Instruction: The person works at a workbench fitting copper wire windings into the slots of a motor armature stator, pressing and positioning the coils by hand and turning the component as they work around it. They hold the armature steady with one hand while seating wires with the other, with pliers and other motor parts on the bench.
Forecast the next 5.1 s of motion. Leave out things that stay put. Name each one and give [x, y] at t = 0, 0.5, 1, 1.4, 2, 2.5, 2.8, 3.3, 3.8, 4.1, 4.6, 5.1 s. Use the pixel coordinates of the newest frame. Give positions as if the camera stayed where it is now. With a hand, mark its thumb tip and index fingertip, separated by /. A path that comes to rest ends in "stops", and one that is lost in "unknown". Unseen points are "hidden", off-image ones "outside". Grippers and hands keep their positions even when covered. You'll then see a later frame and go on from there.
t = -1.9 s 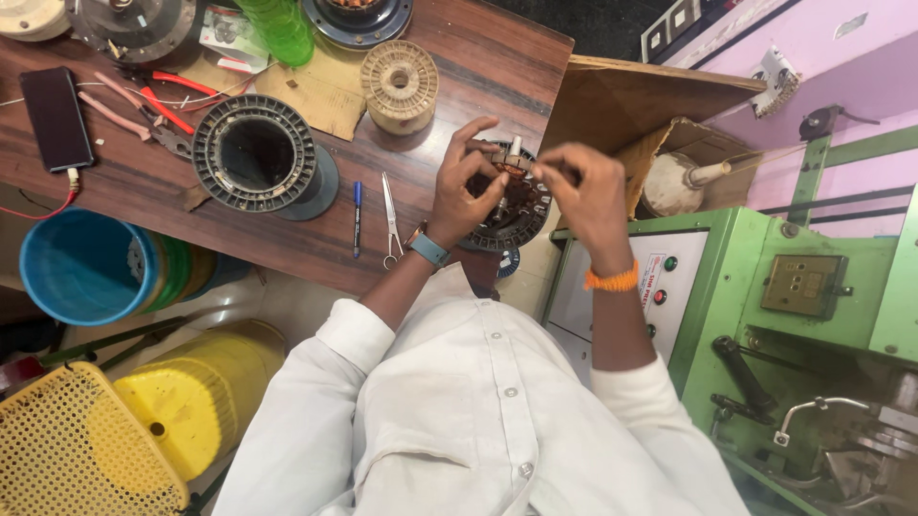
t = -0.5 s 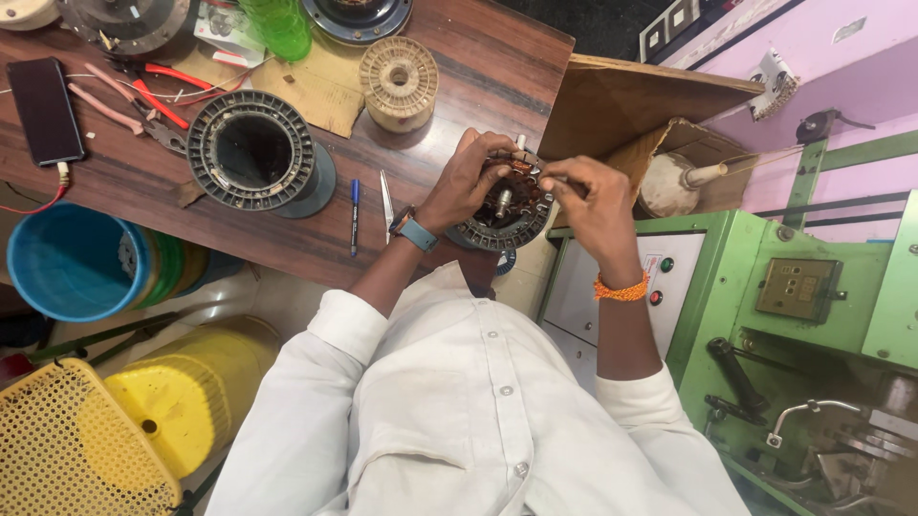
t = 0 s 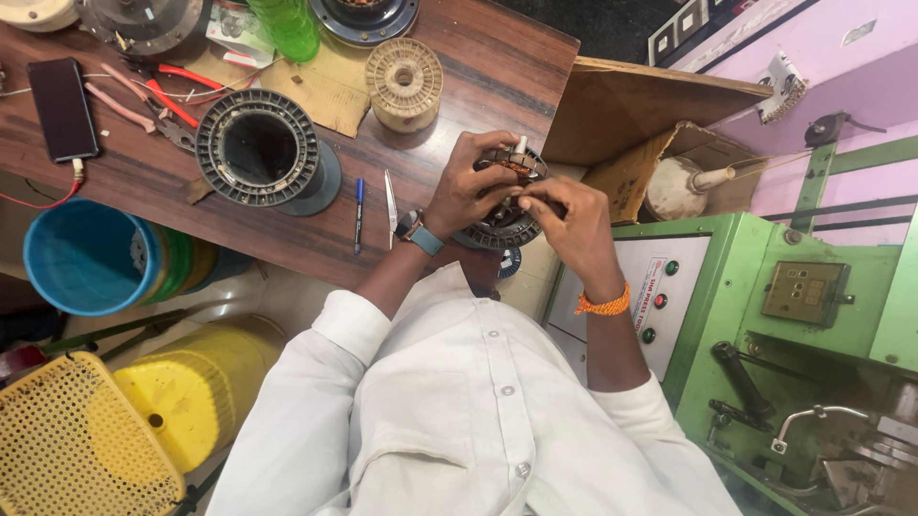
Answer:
left hand: [522, 195]/[519, 176] [510, 178]/[496, 177] [513, 176]/[502, 134] [514, 176]/[503, 129] [509, 173]/[506, 127] [512, 194]/[533, 184] [518, 186]/[500, 180] [513, 162]/[499, 168] [522, 182]/[515, 123] [522, 178]/[526, 149] [533, 205]/[535, 184] [515, 175]/[504, 173]
right hand: [523, 203]/[527, 193] [529, 155]/[536, 147] [534, 155]/[532, 156] [557, 177]/[558, 175] [563, 175]/[559, 170] [531, 203]/[530, 194] [535, 189]/[548, 180] [531, 131]/[525, 131] [555, 166]/[554, 165] [552, 168]/[557, 166] [530, 208]/[533, 202] [534, 142]/[540, 138]

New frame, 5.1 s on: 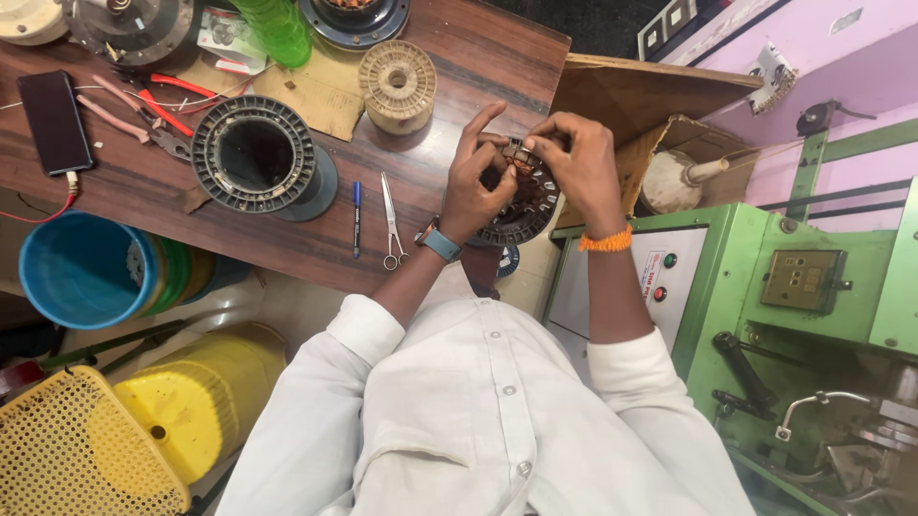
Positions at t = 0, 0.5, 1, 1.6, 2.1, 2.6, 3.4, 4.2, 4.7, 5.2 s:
motor stator with copper windings and shaft: [512, 179] [517, 178] [507, 166] [490, 175] [485, 167] [482, 168] [488, 172] stops
black plastic spool with ribbed rim: [506, 198] [506, 198] [487, 161] stops
left hand: [512, 173]/[500, 172] [506, 168]/[496, 161] [527, 174]/[535, 139] [468, 191]/[494, 170] [506, 195]/[496, 192] [498, 184]/[486, 182] [481, 182]/[503, 159] [481, 195]/[483, 164] [496, 199]/[507, 157] [492, 196]/[490, 136]
right hand: [529, 139]/[535, 135] [542, 154]/[536, 150] [509, 194]/[508, 187] [498, 209]/[492, 204] [518, 215]/[520, 205] [507, 148]/[508, 141] [506, 193]/[512, 189] [515, 208]/[515, 210] [523, 190]/[512, 197] [521, 219]/[488, 211]

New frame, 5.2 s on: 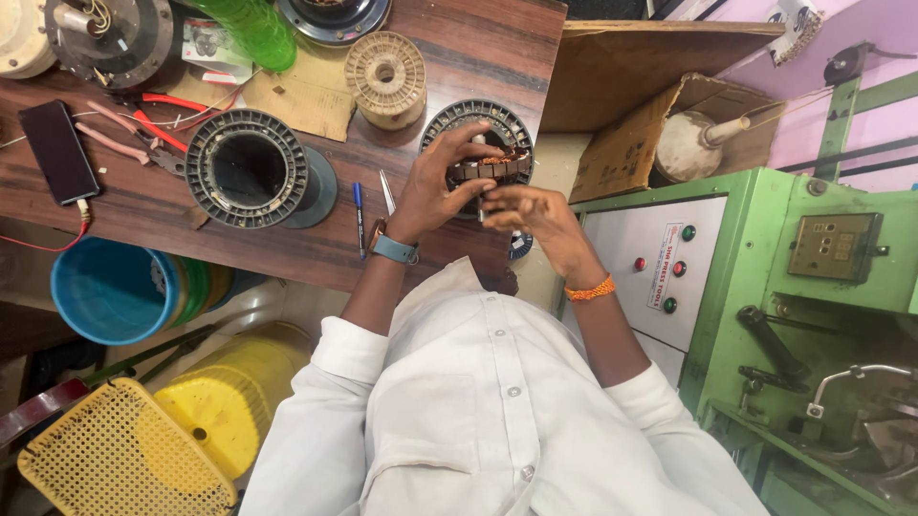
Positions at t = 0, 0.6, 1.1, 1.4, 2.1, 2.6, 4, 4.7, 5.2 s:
left hand: [493, 185]/[485, 124] [494, 189]/[493, 146] [496, 193]/[507, 157] [498, 192]/[499, 154] [488, 220]/[496, 195] [506, 224]/[511, 210] [498, 177]/[504, 146] [498, 202]/[503, 192] [487, 182]/[479, 187]
right hand: [525, 207]/[491, 201] [528, 171]/[532, 168] [518, 125]/[524, 124] [529, 149]/[534, 146] [510, 215]/[504, 214] [507, 243]/[504, 238] [548, 163]/[546, 156] [512, 210]/[511, 201] [494, 139]/[496, 128]

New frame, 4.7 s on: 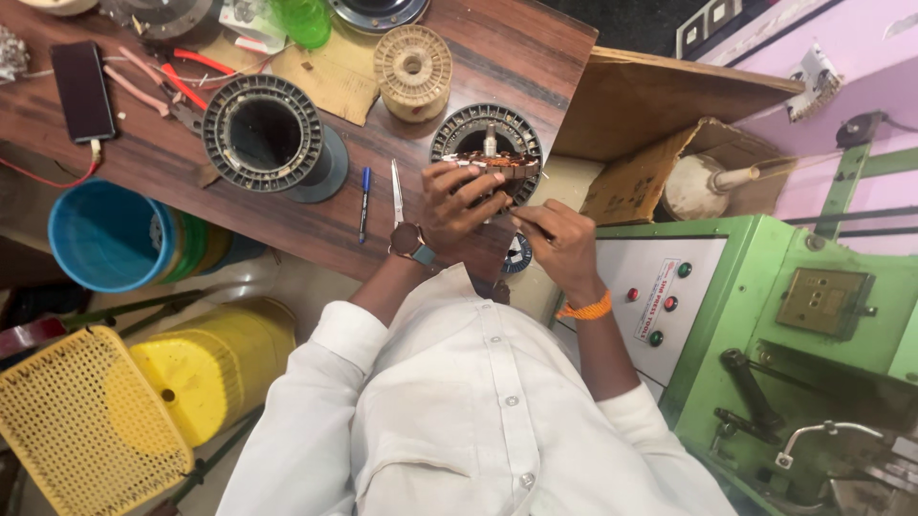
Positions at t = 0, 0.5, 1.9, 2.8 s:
left hand: [503, 208]/[509, 198] [495, 186]/[486, 190] [496, 188]/[510, 171] [496, 185]/[487, 186]
right hand: [515, 217]/[515, 209] [508, 144]/[511, 134] [511, 198]/[511, 194] [510, 147]/[514, 141]

